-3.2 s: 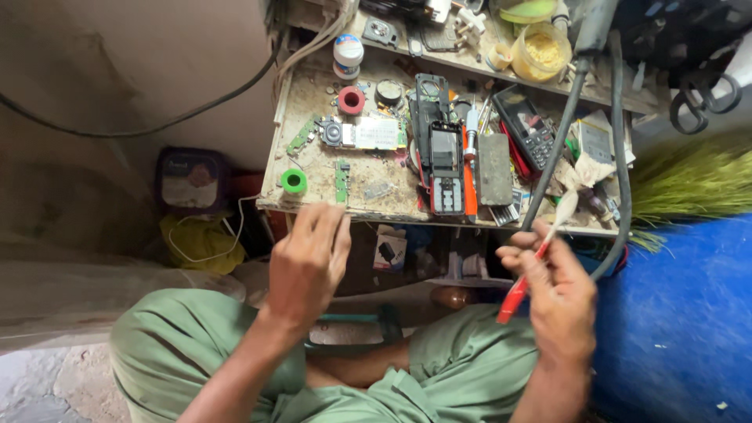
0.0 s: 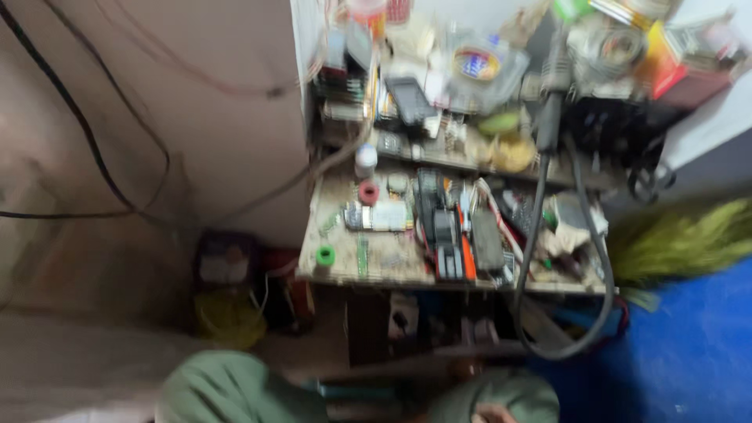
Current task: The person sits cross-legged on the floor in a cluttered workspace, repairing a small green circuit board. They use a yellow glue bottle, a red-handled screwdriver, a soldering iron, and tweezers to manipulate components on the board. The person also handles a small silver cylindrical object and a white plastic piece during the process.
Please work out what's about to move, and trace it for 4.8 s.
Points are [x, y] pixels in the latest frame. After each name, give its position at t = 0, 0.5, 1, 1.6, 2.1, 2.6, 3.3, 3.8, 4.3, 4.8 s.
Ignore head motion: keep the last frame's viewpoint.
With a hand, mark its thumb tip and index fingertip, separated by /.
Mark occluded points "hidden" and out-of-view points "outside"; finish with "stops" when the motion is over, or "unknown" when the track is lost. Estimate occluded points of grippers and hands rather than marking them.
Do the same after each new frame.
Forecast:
blue-handled soldering iron: hidden [447, 362] [494, 333] [453, 345] [454, 346] [453, 347] [453, 346] [455, 343] stops
small green circuit board: [363, 257] [363, 257] [363, 257] [399, 289] [401, 282] stops
left hand: [295, 184]/[281, 168] [429, 384]/[434, 342] outside/[424, 418] [400, 313]/[393, 302] [399, 316]/[394, 311] [399, 323]/[394, 305] stops

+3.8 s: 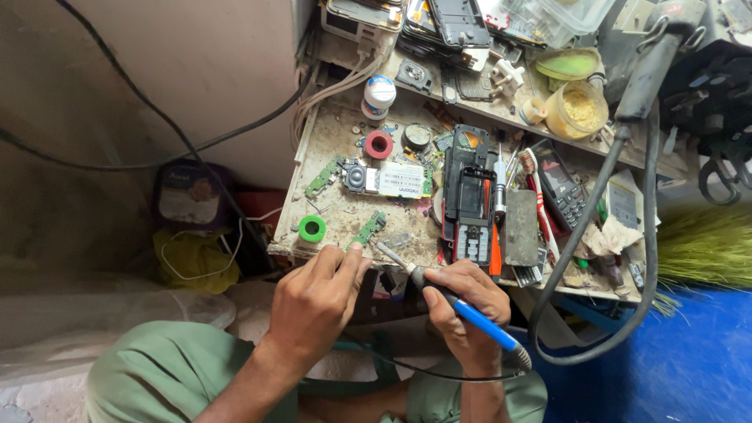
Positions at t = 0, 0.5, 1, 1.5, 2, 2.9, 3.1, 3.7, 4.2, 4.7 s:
right hand: [429, 290]/[432, 272] [429, 287]/[432, 269] [427, 287]/[430, 267] [429, 286]/[432, 268] [427, 285]/[431, 267] [431, 284]/[434, 266] [434, 283]/[437, 265] [434, 280]/[438, 264] stops

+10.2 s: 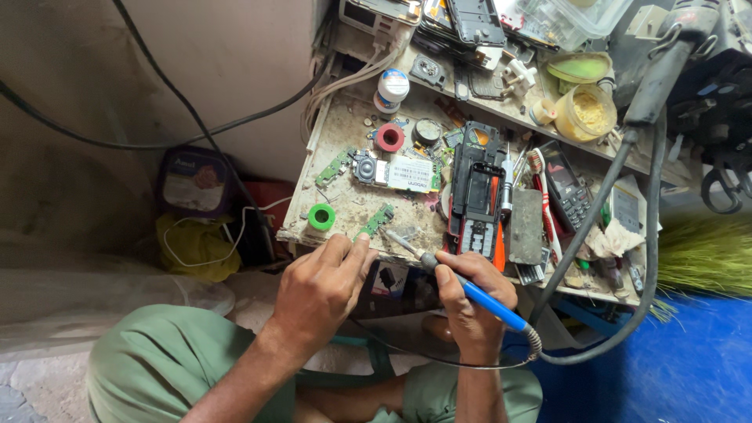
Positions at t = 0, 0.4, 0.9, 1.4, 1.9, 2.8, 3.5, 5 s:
blue-handled soldering iron: [452, 277] [457, 275] [461, 280] [455, 341] [470, 322] [456, 269] stops
left hand: [373, 261]/[365, 238] [373, 259]/[365, 238] [372, 260]/[366, 238] [362, 271]/[357, 252] [371, 251]/[361, 242] stops
right hand: [440, 267]/[442, 255] [444, 267]/[446, 255] [453, 270]/[450, 257] [447, 325]/[450, 313] [462, 313]/[459, 298] [445, 254]/[443, 248] stops

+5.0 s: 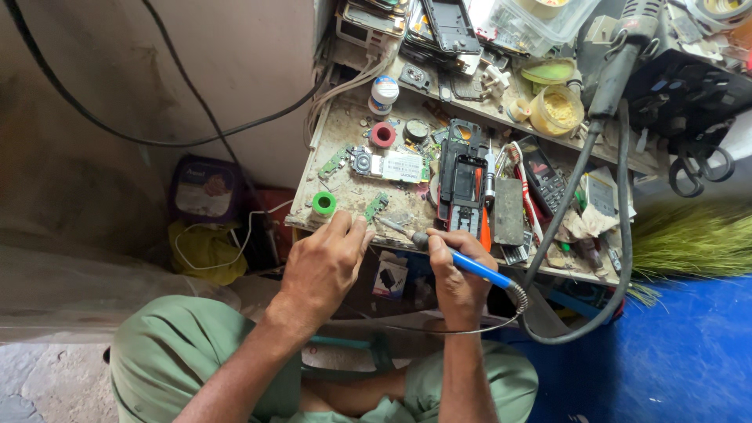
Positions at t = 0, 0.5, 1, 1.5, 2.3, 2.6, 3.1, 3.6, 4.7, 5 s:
blue-handled soldering iron: [445, 253] [446, 253] [456, 258] [385, 323] [537, 252] [519, 250] [546, 237] [594, 261] [645, 304] [605, 320]
small green circuit board: [375, 208] [374, 208] [374, 225] stops
orange tweezers: [485, 221] [485, 221] [485, 221] [485, 221] [485, 221] [483, 227] [495, 196] [523, 206] [547, 225] [496, 242]
black and red phone housing: [465, 200] [465, 200] [465, 200] [465, 200] [465, 200] [465, 200] [465, 200] [465, 225] [499, 198] [529, 217]
left hand: [371, 238]/[361, 231] [372, 237]/[361, 231] [367, 238]/[362, 223] [351, 391]/[353, 374] [343, 349]/[346, 332] [353, 341]/[357, 326] [383, 312]/[385, 296] [454, 276]/[453, 242] [472, 229]/[459, 197] [485, 254]/[486, 247]
right hand: [434, 238]/[431, 234] [436, 239]/[433, 234] [448, 251]/[450, 235] [369, 312]/[377, 292] [495, 254]/[514, 248] [477, 259]/[496, 250] [505, 240]/[516, 236] [537, 246]/[561, 247] [575, 279]/[613, 282] [542, 296]/[570, 307]

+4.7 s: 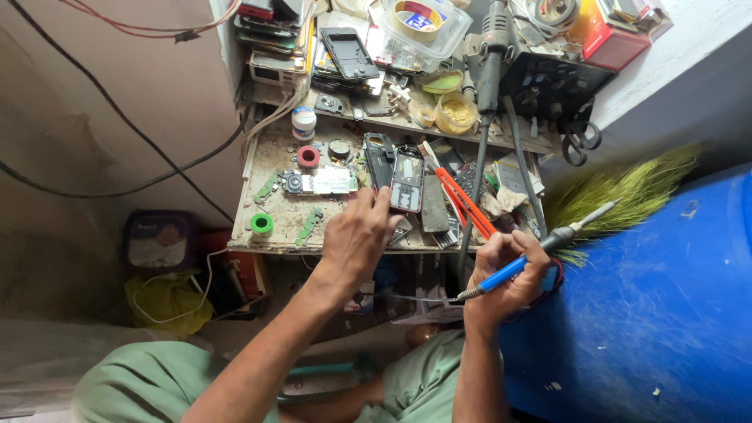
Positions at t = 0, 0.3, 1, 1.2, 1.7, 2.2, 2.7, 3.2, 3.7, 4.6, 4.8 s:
blue-handled soldering iron: [544, 248] [515, 267] [570, 201] [578, 181] [523, 116] [502, 107] [558, 156] [552, 196] [516, 143] [515, 121] [503, 115]
orange tweezers: [463, 202] [423, 225] [518, 166] [515, 154] [485, 121] [474, 120] [494, 139] [498, 164] [480, 146] [477, 127] [471, 124]
left hand: [401, 218]/[385, 192] [405, 231]/[408, 227] [433, 250]/[434, 241] [442, 262]/[442, 255] [439, 158]/[428, 153] [454, 159]/[429, 149] [431, 182]/[410, 175] [385, 226]/[374, 219] [434, 135]/[441, 123] [441, 136]/[433, 115] [440, 132]/[433, 113]
right hand: [491, 242]/[517, 236] [466, 261]/[487, 263] [520, 197]/[541, 189] [522, 178]/[544, 170] [488, 128]/[501, 116] [478, 122]/[487, 109] [513, 150]/[533, 141] [509, 191]/[528, 185] [491, 164]/[497, 146] [482, 137]/[496, 122] [474, 131]/[485, 115]

